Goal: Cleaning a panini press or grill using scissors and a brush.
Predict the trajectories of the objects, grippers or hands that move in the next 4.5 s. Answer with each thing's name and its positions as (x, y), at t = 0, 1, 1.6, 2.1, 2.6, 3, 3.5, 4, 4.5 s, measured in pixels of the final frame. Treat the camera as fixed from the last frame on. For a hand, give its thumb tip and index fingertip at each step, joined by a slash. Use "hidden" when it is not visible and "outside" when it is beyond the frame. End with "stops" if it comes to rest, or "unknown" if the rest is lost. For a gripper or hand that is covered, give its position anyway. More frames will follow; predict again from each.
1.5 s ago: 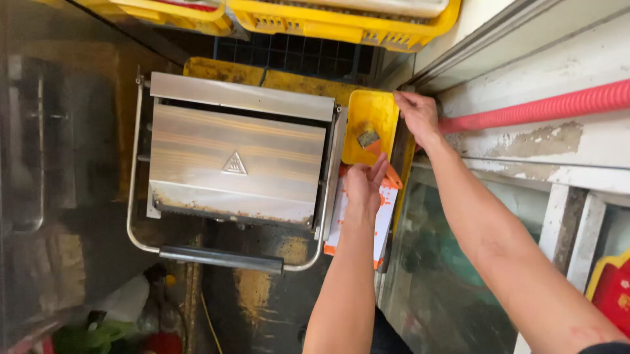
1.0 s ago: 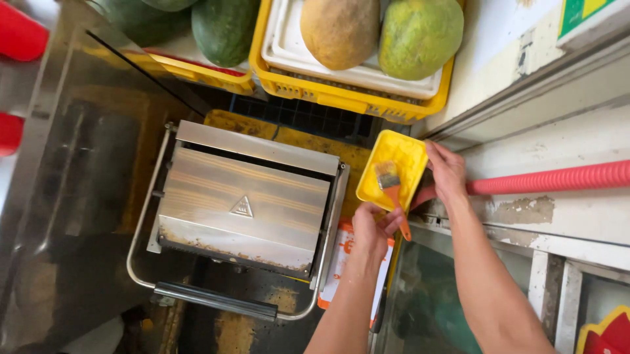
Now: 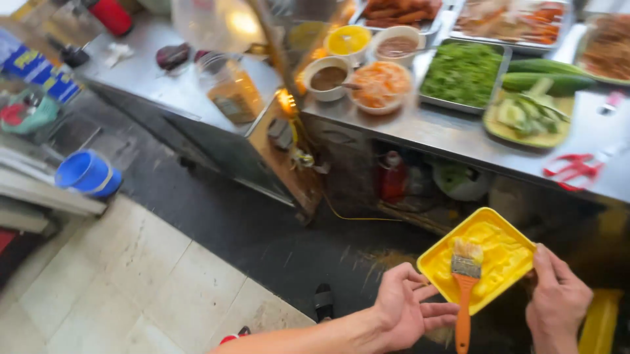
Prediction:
yellow butter tub: (477, 260) (106, 178) (118, 119) (23, 67) hidden hidden hidden hidden hidden
orange-handled brush: (465, 287) (110, 196) (107, 130) (10, 71) hidden hidden hidden hidden hidden
red-handled scissors: (586, 167) (586, 167) (586, 167) (586, 167) (586, 167) (586, 167) (586, 167) (539, 129) outside
left hand: (418, 281)/(446, 279) (69, 209)/(104, 214) (96, 116)/(119, 132) (68, 97)/(61, 103) (264, 169)/(262, 174) (405, 174)/(405, 192) (626, 228)/(615, 228) (538, 140)/(527, 125) outside
right hand: (542, 255)/(539, 248) (143, 150)/(148, 149) (168, 122)/(175, 122) (126, 102)/(135, 82) outside outside outside outside outside

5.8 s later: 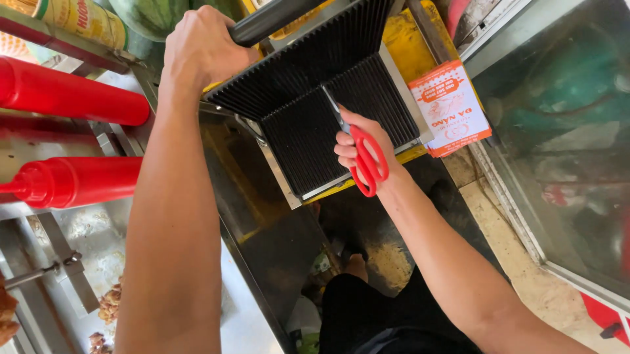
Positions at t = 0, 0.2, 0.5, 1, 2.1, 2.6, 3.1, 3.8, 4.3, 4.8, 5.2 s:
red-handled scissors: (358, 146) (349, 131) (343, 120) (342, 118) (342, 130) (348, 137) (339, 135) (343, 137) (303, 128) (316, 134) (335, 140)
panini press lid with black handle: (300, 57) (303, 54) (309, 55) (316, 65) (307, 52) (313, 55) (314, 58) (312, 63) (308, 57) (309, 55) (312, 53)
left hand: (245, 54)/(239, 45) (243, 58)/(240, 51) (254, 63)/(246, 59) (270, 75)/(253, 83) (258, 61)/(235, 69) (253, 69)/(237, 73) (257, 72)/(241, 78) (258, 76)/(239, 81) (245, 62)/(225, 68) (251, 63)/(232, 69) (254, 64)/(234, 65)
right hand: (344, 112)/(330, 106) (341, 96)/(345, 121) (334, 84)/(341, 107) (338, 90)/(338, 98) (346, 81)/(333, 76) (344, 86)/(331, 82) (338, 94)/(328, 88) (352, 90)/(344, 81) (324, 92)/(323, 86) (334, 90)/(332, 85) (334, 93)/(332, 86)

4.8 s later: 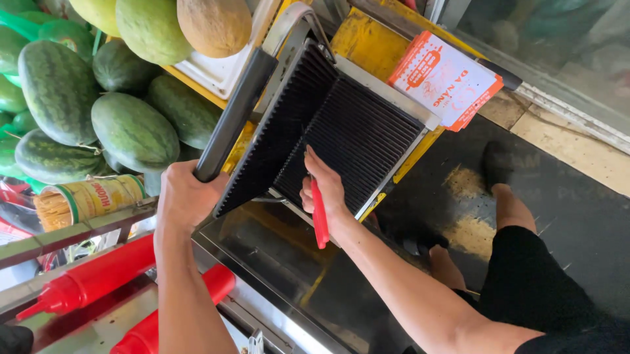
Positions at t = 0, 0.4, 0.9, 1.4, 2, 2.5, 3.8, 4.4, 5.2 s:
red-handled scissors: (315, 192) (335, 188) (381, 174) (380, 151) (363, 130) (379, 150) (364, 140) (367, 163) (354, 141)
left hand: (223, 177)/(211, 192) (225, 178)/(209, 192) (226, 180)/(215, 192) (237, 186)/(226, 201) (237, 190)/(226, 203) (235, 186)/(223, 202) (231, 186)/(212, 201) (230, 189)/(209, 205) (230, 188)/(215, 207)
right hand: (306, 155)/(305, 144) (306, 158)/(306, 144) (357, 161)/(347, 142) (348, 119)/(339, 115) (341, 104)/(337, 106) (348, 116)/(335, 110) (337, 109)/(337, 120) (343, 130)/(326, 127) (334, 116)/(328, 116)

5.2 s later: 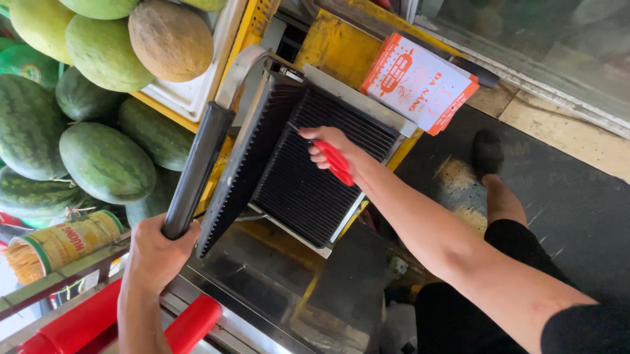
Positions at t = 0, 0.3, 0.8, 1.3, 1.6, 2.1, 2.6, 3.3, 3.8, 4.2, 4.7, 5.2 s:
red-handled scissors: (327, 156) (333, 190) (331, 195) (323, 172) (328, 176) (323, 197) (316, 185) (336, 175) (313, 205) (308, 193) (300, 222) (316, 193)
panini press lid with black handle: (244, 162) (246, 163) (244, 159) (245, 161) (243, 157) (243, 158) (243, 157) (228, 170) (235, 158) (239, 159) (241, 152) (234, 158)
left hand: (195, 227)/(179, 249) (197, 226)/(179, 246) (194, 224)/(176, 244) (200, 229)/(178, 249) (191, 227)/(172, 245) (195, 223)/(177, 241) (195, 225)/(174, 242) (187, 229)/(183, 224) (184, 224)/(167, 242) (186, 227)/(171, 245) (182, 222)/(165, 241) (179, 225)/(163, 243)
right hand: (303, 133)/(298, 132) (304, 158)/(292, 150) (297, 161)/(280, 153) (298, 144)/(293, 136) (297, 147)/(287, 142) (290, 166)/(290, 182) (284, 145)/(296, 173) (308, 157)/(288, 151) (284, 176)/(266, 170) (286, 161)/(282, 151) (269, 187)/(254, 172) (272, 177)/(262, 166)

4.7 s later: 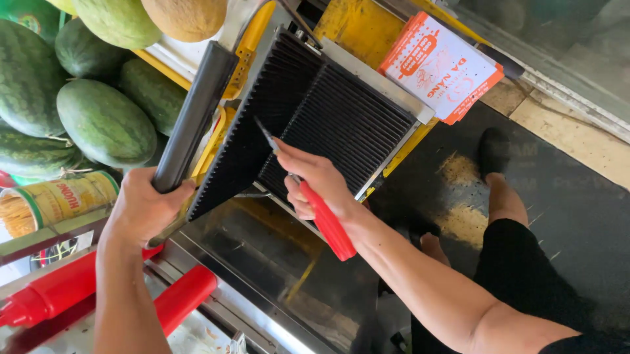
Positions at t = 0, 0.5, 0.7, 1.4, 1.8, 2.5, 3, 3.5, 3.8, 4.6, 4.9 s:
red-handled scissors: (310, 197) (329, 169) (331, 116) (335, 161) (310, 186) (316, 156) (316, 204) (307, 199) (311, 175) (313, 207) (304, 189)
panini press lid with black handle: (252, 122) (245, 126) (234, 137) (219, 139) (220, 142) (242, 133) (242, 133) (242, 128) (244, 131) stops
left hand: (186, 189)/(168, 206) (184, 191)/(166, 208) (179, 193)/(174, 196) (171, 186)/(167, 175) (185, 182)/(172, 200) (198, 189)/(178, 208) (189, 195)/(179, 206) (186, 191)/(169, 207) (193, 195)/(173, 210) stops
right hand: (282, 158)/(265, 142) (285, 147)/(273, 137) (308, 120)/(286, 116) (292, 146)/(281, 136) (271, 153)/(254, 140) (295, 128)/(292, 123) (279, 170)/(265, 160) (272, 161)/(254, 151) (288, 144)/(279, 140) (278, 167)/(265, 154) (283, 149)/(277, 139)

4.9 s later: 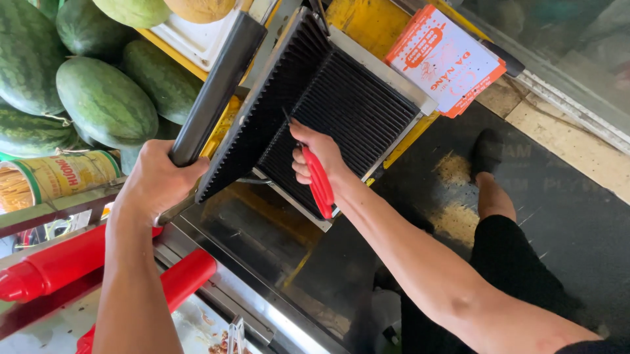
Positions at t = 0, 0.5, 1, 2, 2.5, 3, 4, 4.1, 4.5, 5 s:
red-handled scissors: (312, 169) (271, 185) (301, 199) (315, 181) (314, 196) (318, 162) (315, 175) (306, 178) (320, 197) (326, 168)
panini press lid with black handle: (260, 104) (259, 102) (255, 104) (264, 109) (264, 112) (266, 112) (259, 102) (258, 101) (266, 111) (277, 115)
left hand: (203, 165)/(184, 179) (194, 164)/(177, 180) (196, 159)/(177, 174) (208, 169)/(186, 182) (214, 171)/(194, 184) (214, 174)/(196, 189) (197, 165)/(187, 176) (197, 165)/(180, 182) (221, 175)/(203, 188) (228, 187)/(206, 193)
right hand: (294, 127)/(287, 118) (266, 159)/(269, 133) (285, 152)/(285, 138) (288, 138)/(281, 128) (286, 150)/(278, 135) (300, 125)/(296, 129) (285, 132)/(266, 128) (280, 132)/(263, 123) (292, 145)/(281, 134) (302, 131)/(292, 123)

